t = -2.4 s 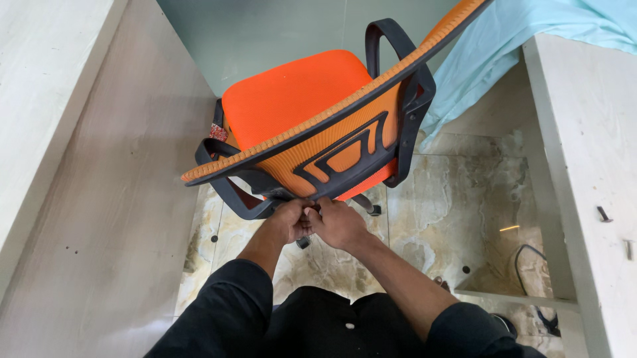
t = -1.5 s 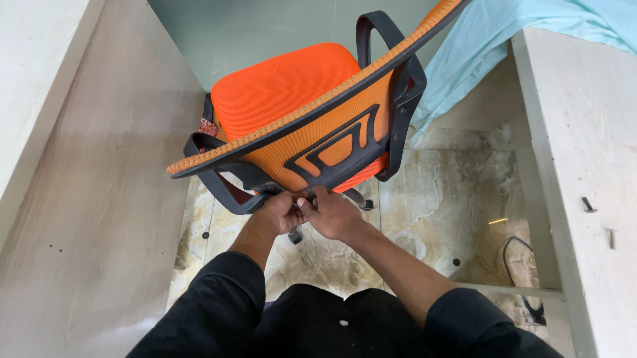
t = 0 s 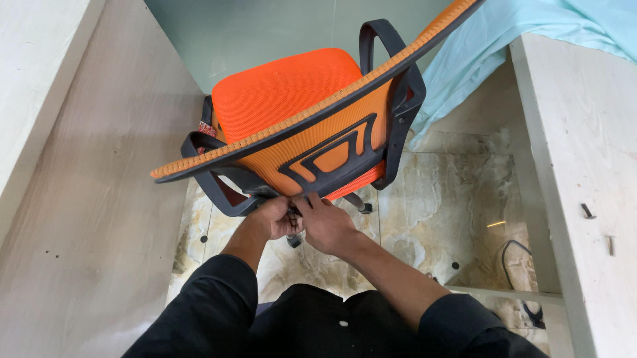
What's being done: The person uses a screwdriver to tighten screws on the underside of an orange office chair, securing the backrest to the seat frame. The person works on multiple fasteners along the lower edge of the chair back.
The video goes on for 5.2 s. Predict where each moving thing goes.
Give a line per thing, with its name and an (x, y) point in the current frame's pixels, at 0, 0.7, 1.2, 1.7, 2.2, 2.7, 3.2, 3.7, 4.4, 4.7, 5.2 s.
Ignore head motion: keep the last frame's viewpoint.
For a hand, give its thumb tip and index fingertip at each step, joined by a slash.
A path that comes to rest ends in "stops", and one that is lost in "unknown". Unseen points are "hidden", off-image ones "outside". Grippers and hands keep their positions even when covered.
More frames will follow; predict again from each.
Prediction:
left hand: (297, 194)/(304, 203) (288, 199)/(293, 204) (296, 201)/(301, 204) (291, 201)/(299, 202) (291, 201)/(298, 202) (264, 200)/(239, 201) (267, 212)/(239, 189) (268, 217)/(252, 198) (287, 228)/(278, 195) (283, 227)/(272, 195) (283, 225)/(273, 193)
right hand: (305, 225)/(300, 199) (288, 216)/(303, 206) (287, 215)/(304, 211) (291, 212)/(306, 208) (291, 213)/(300, 197) (301, 219)/(306, 210) (307, 221)/(299, 207) (302, 205)/(318, 187) (298, 211)/(306, 194) (305, 214)/(302, 197) (310, 218)/(301, 204)

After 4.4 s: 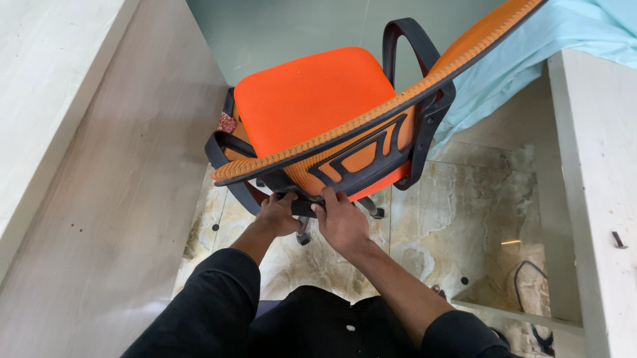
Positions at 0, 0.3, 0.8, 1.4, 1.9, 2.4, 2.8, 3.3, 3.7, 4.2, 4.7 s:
small metal screwdriver (hex key): (316, 202) (317, 206) (319, 205) (321, 204) (324, 207) (326, 210) (324, 208) (320, 207) (321, 206) (322, 205) (317, 204)
left hand: (301, 227)/(295, 193) (298, 226)/(288, 193) (298, 224)/(290, 191) (286, 231)/(285, 188) stops
right hand: (316, 211)/(325, 195) (323, 215)/(321, 198) (327, 219)/(319, 205) (328, 213)/(329, 200) (334, 223)/(327, 211) (338, 218)/(337, 198) (336, 212)/(343, 192) (329, 205)/(338, 190) (319, 201)/(331, 193) (329, 208)/(338, 194) (322, 199)/(328, 187)

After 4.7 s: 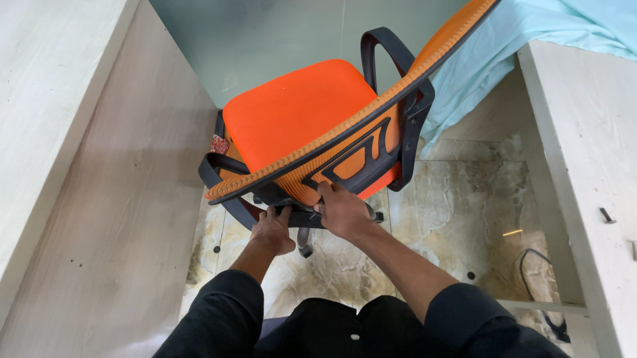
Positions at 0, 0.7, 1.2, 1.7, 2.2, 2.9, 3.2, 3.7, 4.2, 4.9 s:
right hand: (320, 208)/(324, 194) (323, 206)/(328, 192) (325, 200)/(331, 188) (324, 210)/(332, 198) (321, 206)/(331, 197) (321, 207)/(331, 195) (317, 220)/(314, 205) (316, 212)/(316, 196) (330, 211)/(327, 194) (322, 220)/(319, 201)

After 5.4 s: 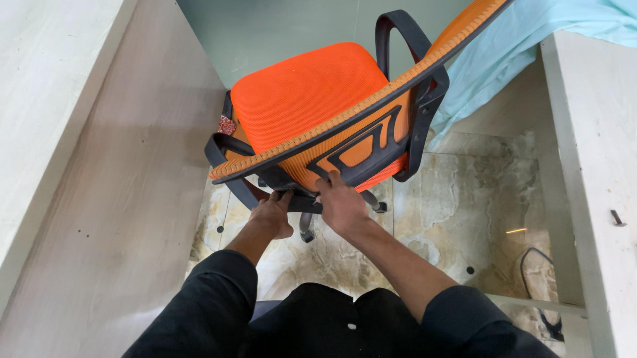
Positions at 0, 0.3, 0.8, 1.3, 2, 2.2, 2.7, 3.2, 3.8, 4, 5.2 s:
right hand: (320, 201)/(322, 188) (328, 203)/(334, 183) (327, 191)/(335, 177) (319, 193)/(331, 181) (315, 196)/(323, 176) (321, 200)/(320, 183) (319, 200)/(316, 183) (325, 197)/(324, 182) (314, 200)/(315, 191) (312, 192)/(318, 186) (319, 204)/(317, 185)

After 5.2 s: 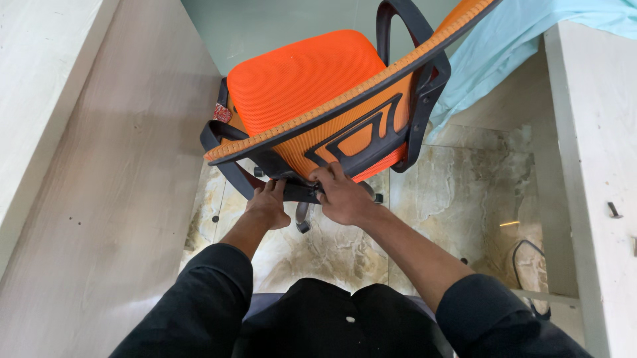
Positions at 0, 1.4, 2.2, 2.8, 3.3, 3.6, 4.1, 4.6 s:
right hand: (317, 196)/(315, 177) (314, 183)/(323, 175) (314, 185)/(322, 166) (312, 181)/(324, 164) (328, 189)/(330, 167) (323, 184)/(327, 172) (319, 186)/(321, 170) (318, 188)/(315, 171)

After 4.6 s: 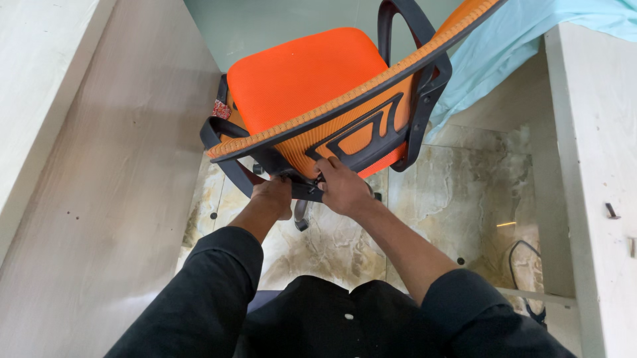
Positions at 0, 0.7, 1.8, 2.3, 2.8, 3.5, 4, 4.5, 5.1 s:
right hand: (321, 185)/(318, 168) (320, 174)/(331, 165) (321, 182)/(329, 167) (327, 176)/(334, 166) (312, 178)/(324, 163) (325, 185)/(324, 169) (320, 180)/(330, 165) (325, 180)/(331, 168) (326, 190)/(329, 174)

